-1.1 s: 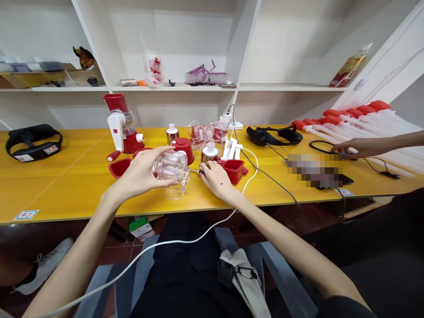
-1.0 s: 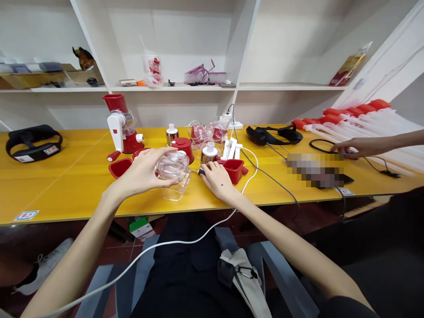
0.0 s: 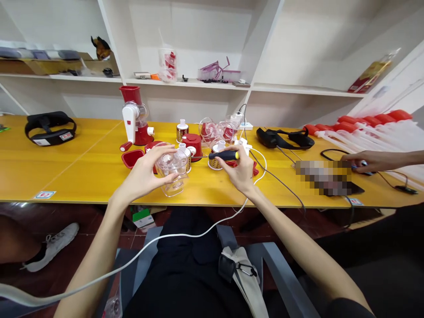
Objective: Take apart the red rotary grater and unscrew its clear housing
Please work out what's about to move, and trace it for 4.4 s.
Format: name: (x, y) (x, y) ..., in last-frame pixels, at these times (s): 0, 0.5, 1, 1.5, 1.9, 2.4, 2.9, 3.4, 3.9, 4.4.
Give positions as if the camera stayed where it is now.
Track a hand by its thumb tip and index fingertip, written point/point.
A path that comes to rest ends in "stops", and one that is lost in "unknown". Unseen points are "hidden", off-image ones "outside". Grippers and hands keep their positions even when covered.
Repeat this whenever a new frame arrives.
black and yellow screwdriver: (217, 156) (273, 102) (234, 81) (198, 72) (179, 73) (154, 74) (157, 76) (163, 78) (160, 79) (153, 76)
right hand: (218, 157)/(225, 152) (292, 86)/(317, 86) (245, 23)/(272, 44) (183, 14)/(213, 9) unknown

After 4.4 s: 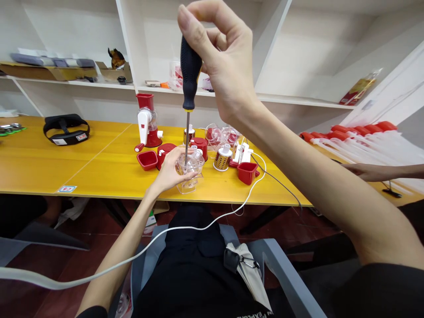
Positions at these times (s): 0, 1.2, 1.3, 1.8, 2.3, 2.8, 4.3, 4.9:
right hand: (177, 6)/(186, 29) (179, 16)/(184, 27) (182, 18)/(184, 28) (188, 16)/(184, 25) (188, 17)/(180, 23) (187, 11)/(171, 21) outside/(164, 19) (175, 12)/(171, 19)

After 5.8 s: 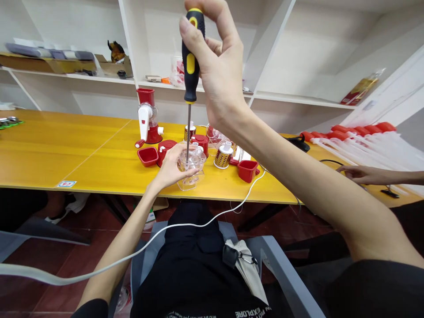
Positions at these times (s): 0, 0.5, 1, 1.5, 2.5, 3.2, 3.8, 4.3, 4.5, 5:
right hand: (181, 6)/(179, 11) outside/(178, 9) (184, 1)/(190, 17) (183, 22)/(189, 12) unknown

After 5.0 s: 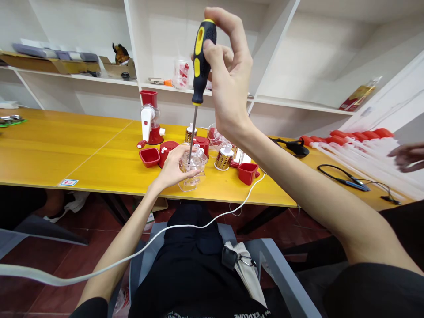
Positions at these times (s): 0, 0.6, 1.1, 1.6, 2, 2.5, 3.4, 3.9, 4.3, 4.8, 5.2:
black and yellow screwdriver: (199, 89) (199, 90) (200, 90) (201, 89) (199, 89) (199, 91) (209, 92) (211, 91) (220, 74) (209, 90) (204, 89)
right hand: (198, 39)/(196, 14) (191, 41)/(203, 18) (180, 35)/(192, 24) (191, 43)/(202, 21) (186, 40)/(199, 21) (188, 36)/(197, 25) (205, 51)/(218, 34) (208, 52)/(222, 38) (216, 28)/(219, 10) (203, 48)/(222, 29) (199, 45)/(213, 22)

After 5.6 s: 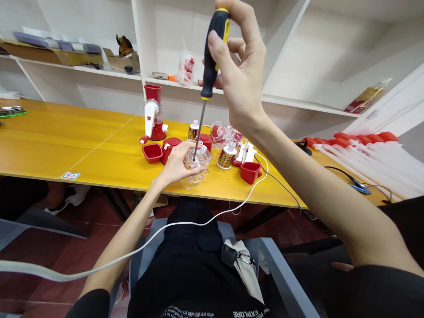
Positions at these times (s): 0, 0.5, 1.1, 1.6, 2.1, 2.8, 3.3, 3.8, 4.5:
black and yellow screwdriver: (209, 82) (208, 83) (215, 85) (215, 85) (206, 83) (207, 82) (210, 83) (211, 83) (218, 86)
right hand: (208, 29)/(214, 8) (209, 27)/(218, 4) (216, 42)/(229, 12) (216, 28)/(229, 11) (216, 36)/(210, 6) (208, 32)/(218, 11) (208, 35)/(217, 10) (211, 33)/(219, 16) (218, 46)/(233, 24)

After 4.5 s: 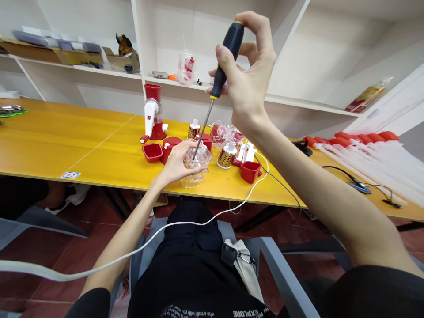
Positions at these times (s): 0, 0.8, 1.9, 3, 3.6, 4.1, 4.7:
black and yellow screwdriver: (218, 85) (204, 81) (208, 82) (219, 86) (226, 73) (215, 80) (211, 81)
right hand: (218, 44)/(233, 22) (199, 40)/(209, 7) (208, 34)/(218, 7) (226, 48)/(232, 9) (238, 17)/(252, 4) (215, 35)/(232, 10) (210, 34)/(235, 3)

